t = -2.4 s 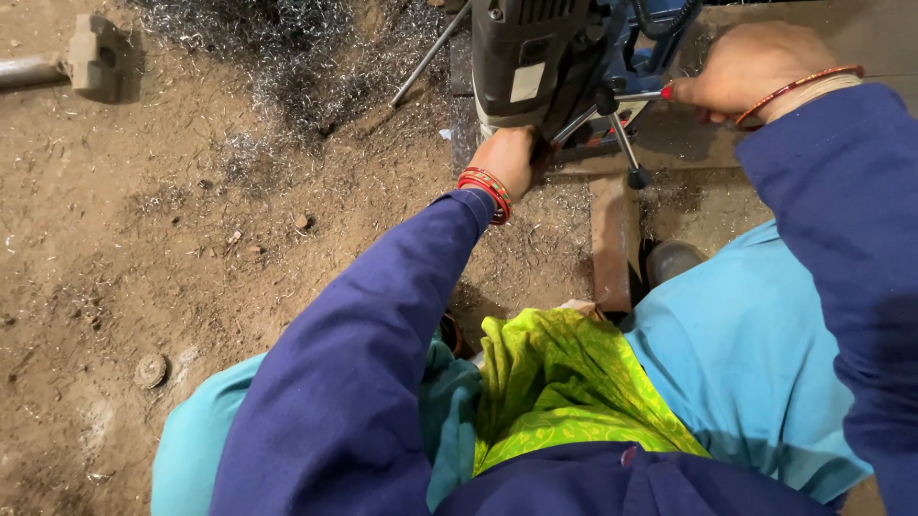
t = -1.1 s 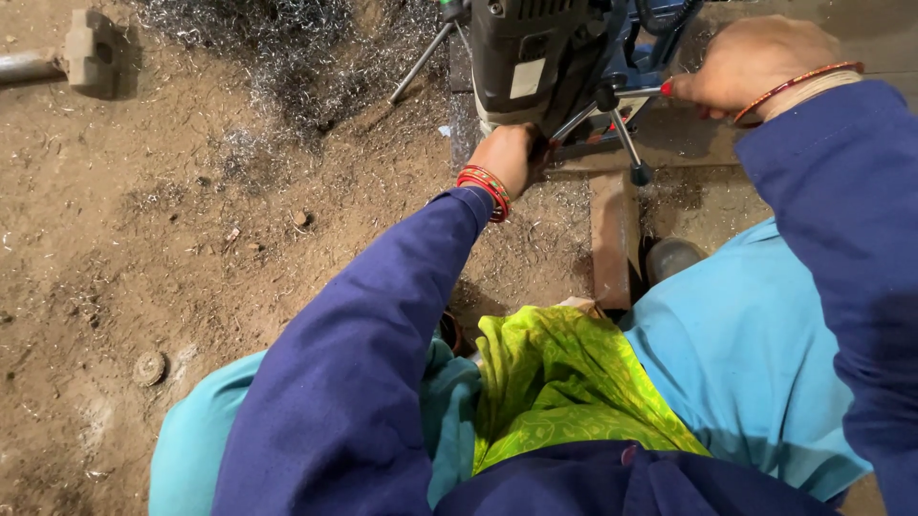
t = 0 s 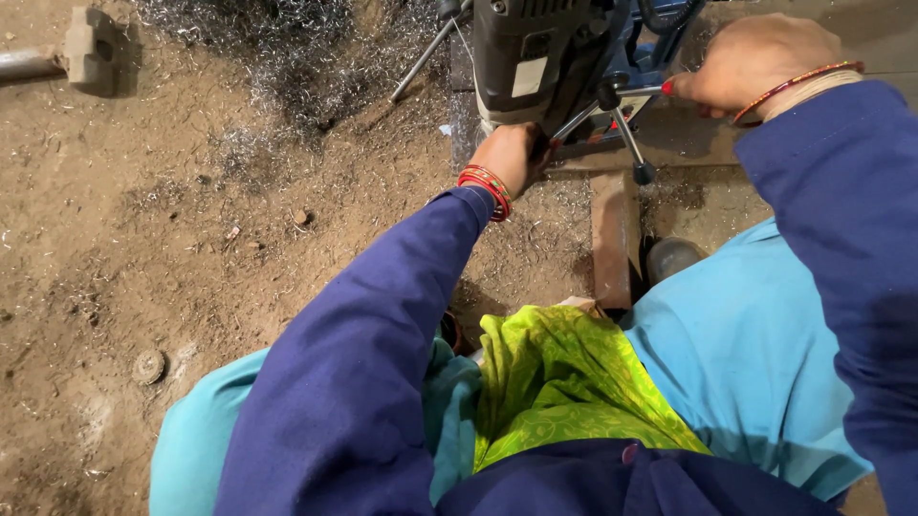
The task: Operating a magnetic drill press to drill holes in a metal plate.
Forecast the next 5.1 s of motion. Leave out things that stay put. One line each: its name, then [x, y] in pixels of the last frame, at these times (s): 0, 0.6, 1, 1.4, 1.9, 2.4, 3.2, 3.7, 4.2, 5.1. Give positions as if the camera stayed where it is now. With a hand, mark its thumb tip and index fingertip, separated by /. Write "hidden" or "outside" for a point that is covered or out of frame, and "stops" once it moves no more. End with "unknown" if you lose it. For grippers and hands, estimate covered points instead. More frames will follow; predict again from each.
right hand: [678, 89]/[725, 105] [679, 89]/[724, 107] [677, 90]/[724, 106] [677, 94]/[721, 107] [678, 95]/[725, 108] [677, 90]/[726, 101] [677, 91]/[732, 87] [675, 90]/[730, 76] [677, 92]/[729, 72] [672, 91]/[722, 77]

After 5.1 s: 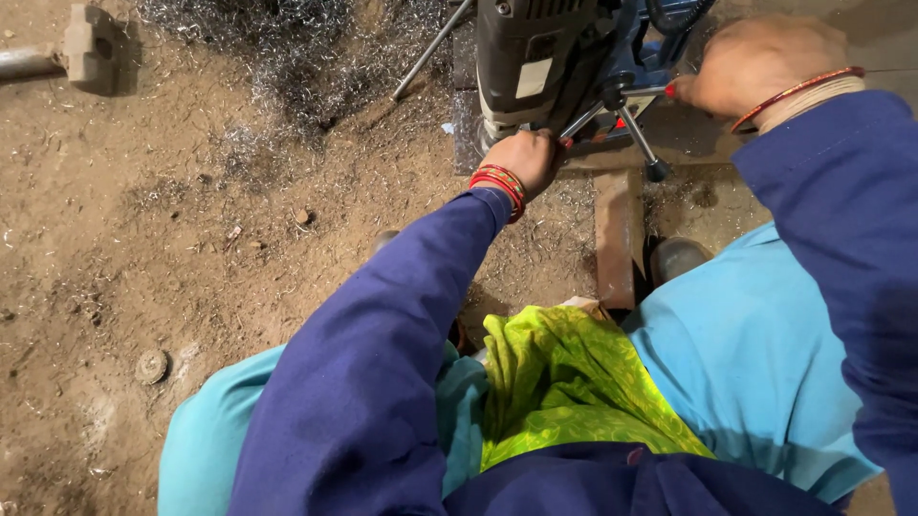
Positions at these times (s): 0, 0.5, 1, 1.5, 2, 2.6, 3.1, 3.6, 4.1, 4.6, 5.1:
three-spoke drill feed handle with black knobs: [612, 97] [613, 98] [612, 95] [609, 82] [599, 78] [611, 75] [606, 74] stops
left hand: [565, 144]/[545, 147] [565, 147]/[546, 148] [557, 148]/[544, 148] [567, 131]/[544, 141] stops
right hand: [677, 88]/[728, 74] [678, 91]/[730, 72] [734, 11]/[716, 95] [659, 121]/[640, 123] [634, 113]/[631, 147] [639, 107]/[657, 145] stops

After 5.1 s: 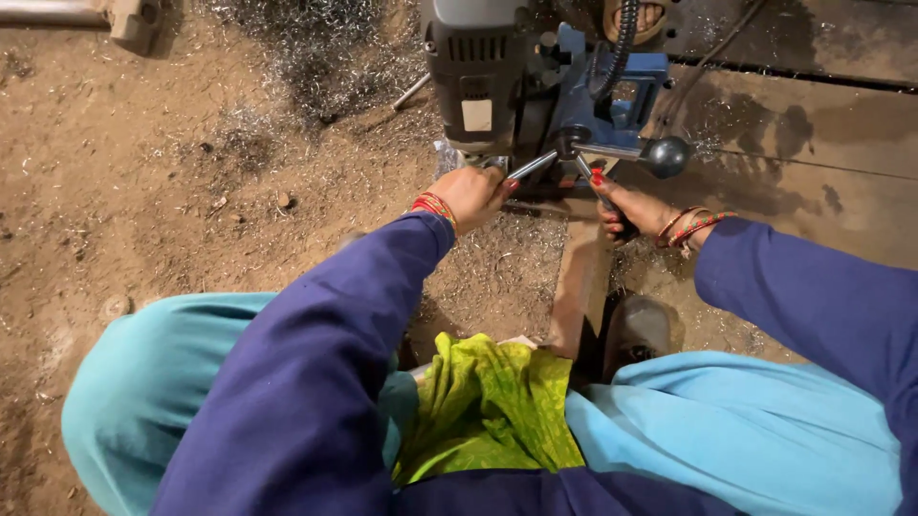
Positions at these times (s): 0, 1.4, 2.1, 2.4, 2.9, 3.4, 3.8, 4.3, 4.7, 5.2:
three-spoke drill feed handle with black knobs: [567, 145] [568, 143] [569, 138] [566, 143] [571, 140] [568, 150] [569, 142] [568, 137] [555, 131] [557, 134]
left hand: [513, 184]/[494, 186] [516, 182]/[496, 189] [518, 180]/[503, 187] [520, 181]/[502, 189] [501, 168]/[497, 170] [680, 118]/[661, 115] [740, 196]/[739, 188] [622, 223]/[620, 206] [558, 225]/[553, 208] [597, 221]/[549, 177]
right hand: [599, 177]/[616, 214] [599, 179]/[619, 213] [609, 173]/[631, 208] [719, 122]/[699, 132] [652, 154]/[701, 163] [620, 215]/[648, 208] [621, 356]/[633, 341] [633, 175]/[667, 150] [639, 172]/[670, 168] [643, 175]/[674, 174]

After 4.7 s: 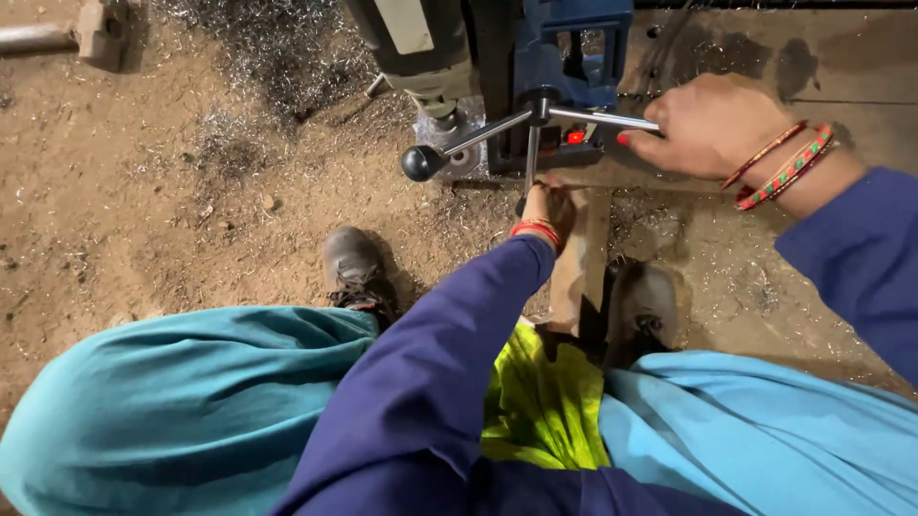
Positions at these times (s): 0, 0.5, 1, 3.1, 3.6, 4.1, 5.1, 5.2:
three-spoke drill feed handle with black knobs: [539, 109] [542, 113] [545, 116] [610, 109] [654, 140] [690, 166] [584, 108] [580, 109]
thin metal rod: [376, 86] [376, 86] [376, 86] [376, 86] outside [467, 8] [387, 181] [403, 189]
left hand: [560, 208]/[554, 190] [598, 200]/[544, 159] [595, 183]/[580, 175] [432, 2]/[433, 12] [438, 67]/[443, 67] [426, 55]/[424, 50] [418, 218]/[425, 211] [432, 222]/[439, 217]
right hand: [633, 143]/[667, 136] [637, 147]/[672, 142] [638, 155]/[671, 149] [711, 138]/[742, 149] unknown

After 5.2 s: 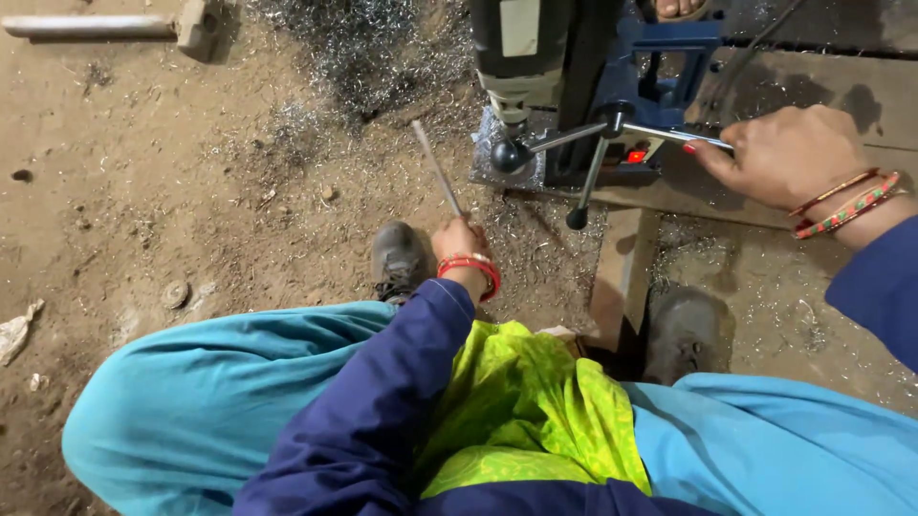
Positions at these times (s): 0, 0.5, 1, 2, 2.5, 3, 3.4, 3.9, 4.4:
thin metal rod: [443, 181] [492, 199] [486, 197] [478, 194] [483, 198] [459, 171] [484, 237] [489, 225] [496, 200]
left hand: [464, 217]/[470, 213] [481, 217]/[490, 220] [466, 216]/[474, 223] [460, 213]/[475, 214] [463, 216]/[471, 220] [455, 218]/[469, 219] [475, 264]/[494, 263] [483, 236]/[504, 239] [490, 211]/[496, 212]
right hand: [699, 155]/[739, 155] [700, 154]/[737, 154] [694, 155]/[734, 159] [693, 158]/[732, 163] [698, 159]/[745, 166] [700, 161]/[738, 166] [701, 161]/[745, 169] stops

